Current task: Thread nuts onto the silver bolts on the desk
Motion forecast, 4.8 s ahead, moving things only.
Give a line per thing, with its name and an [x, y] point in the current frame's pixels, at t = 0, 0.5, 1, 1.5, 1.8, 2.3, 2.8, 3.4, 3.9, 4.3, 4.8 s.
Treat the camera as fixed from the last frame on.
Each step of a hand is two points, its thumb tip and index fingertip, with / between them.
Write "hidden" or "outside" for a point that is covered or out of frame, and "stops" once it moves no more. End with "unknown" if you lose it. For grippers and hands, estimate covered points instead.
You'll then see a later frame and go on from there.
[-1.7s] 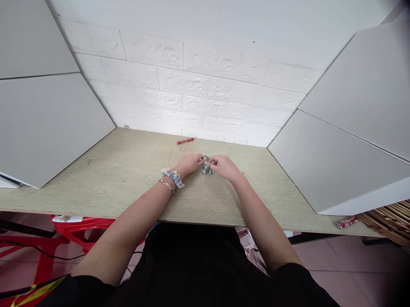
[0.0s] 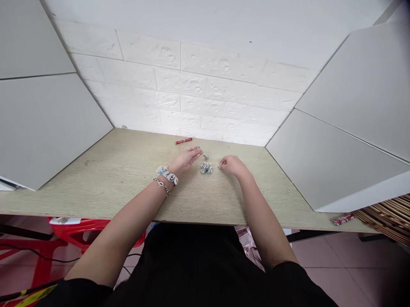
silver bolt with nut: [220, 165] [211, 163] [210, 162] [210, 162] [210, 162] [210, 162] [215, 166] [213, 167] hidden hidden hidden
left hand: [200, 150]/[201, 149] [209, 158]/[210, 159] [209, 160]/[211, 161] [209, 160]/[209, 164] [210, 160]/[210, 163] [209, 160]/[210, 162] [207, 157]/[208, 157] [210, 156]/[211, 158] [212, 159]/[212, 159] [210, 158]/[210, 153] [202, 156]/[206, 154]
right hand: [221, 167]/[220, 167] [215, 161]/[212, 163] [213, 160]/[210, 162] [212, 161]/[209, 162] [212, 161]/[209, 164] [211, 161]/[209, 164] [217, 165]/[215, 168] [217, 166]/[212, 167] [211, 157]/[208, 158] [215, 158]/[215, 160] [219, 170]/[216, 172]

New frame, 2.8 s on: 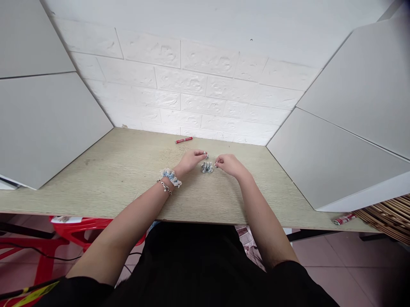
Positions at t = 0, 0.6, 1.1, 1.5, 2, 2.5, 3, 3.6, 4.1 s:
silver bolt with nut: [206, 156] [206, 156] [206, 156] [206, 156] [206, 156] [206, 156] [205, 156] [214, 164] [213, 164]
left hand: [208, 156]/[208, 156] [211, 156]/[211, 157] [212, 158]/[213, 159] [210, 157]/[211, 152] [202, 155]/[207, 154] stops
right hand: [218, 165]/[216, 167] [217, 165]/[212, 167] [211, 156]/[208, 157] [215, 158]/[215, 160] [219, 169]/[217, 171] [214, 163]/[217, 165] [204, 156]/[205, 157] [214, 162]/[215, 162] [213, 164]/[214, 164]

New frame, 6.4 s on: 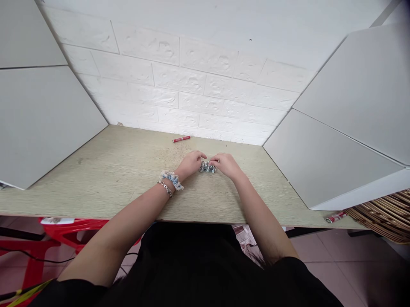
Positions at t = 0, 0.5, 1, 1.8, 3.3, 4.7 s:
left hand: [198, 159]/[206, 159] [199, 159]/[206, 159] [205, 165]/[207, 157] [214, 174]/[214, 160] [212, 172]/[212, 166] [212, 173]/[210, 167]
right hand: [211, 163]/[209, 166] [211, 163]/[209, 166] [212, 172]/[212, 158] [213, 165]/[211, 167] [212, 164]/[211, 166] [215, 173]/[215, 167]

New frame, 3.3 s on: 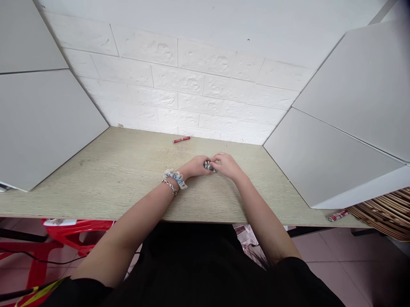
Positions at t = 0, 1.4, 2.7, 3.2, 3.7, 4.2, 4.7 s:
left hand: [213, 172]/[212, 166] [212, 173]/[211, 166] [202, 172]/[203, 168] [203, 172]/[203, 169] [202, 172]/[203, 167] [221, 171]/[219, 160] [221, 164]/[217, 167]
right hand: [212, 164]/[211, 166] [216, 173]/[215, 167] [214, 174]/[213, 166] [215, 173]/[213, 167] [218, 168]/[218, 161] [226, 153]/[222, 153] [223, 154]/[219, 157]

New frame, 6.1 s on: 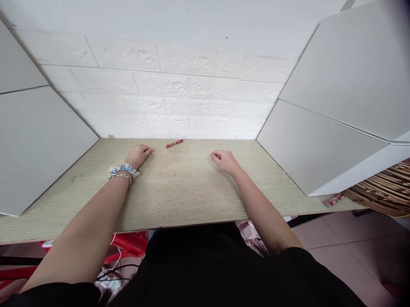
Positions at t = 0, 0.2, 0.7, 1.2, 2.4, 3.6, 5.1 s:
left hand: [153, 149]/[152, 152] [137, 148]/[135, 151] [116, 152]/[107, 149] [118, 151]/[112, 153] [206, 157]/[207, 154] [203, 158]/[204, 154] [202, 160]/[204, 155]
right hand: [214, 157]/[210, 161] [214, 157]/[211, 161] [213, 158]/[212, 163] [213, 157]/[211, 162] [208, 150]/[205, 165] [209, 156]/[208, 152] [208, 159]/[207, 157]

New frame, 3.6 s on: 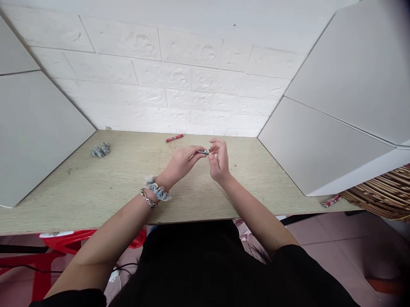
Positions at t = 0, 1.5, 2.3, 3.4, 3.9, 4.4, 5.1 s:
right hand: [211, 154]/[209, 150] [209, 157]/[208, 154] [206, 153]/[205, 158] [208, 153]/[206, 156] [206, 158]/[204, 152] [208, 150]/[206, 161] [204, 154]/[202, 151]

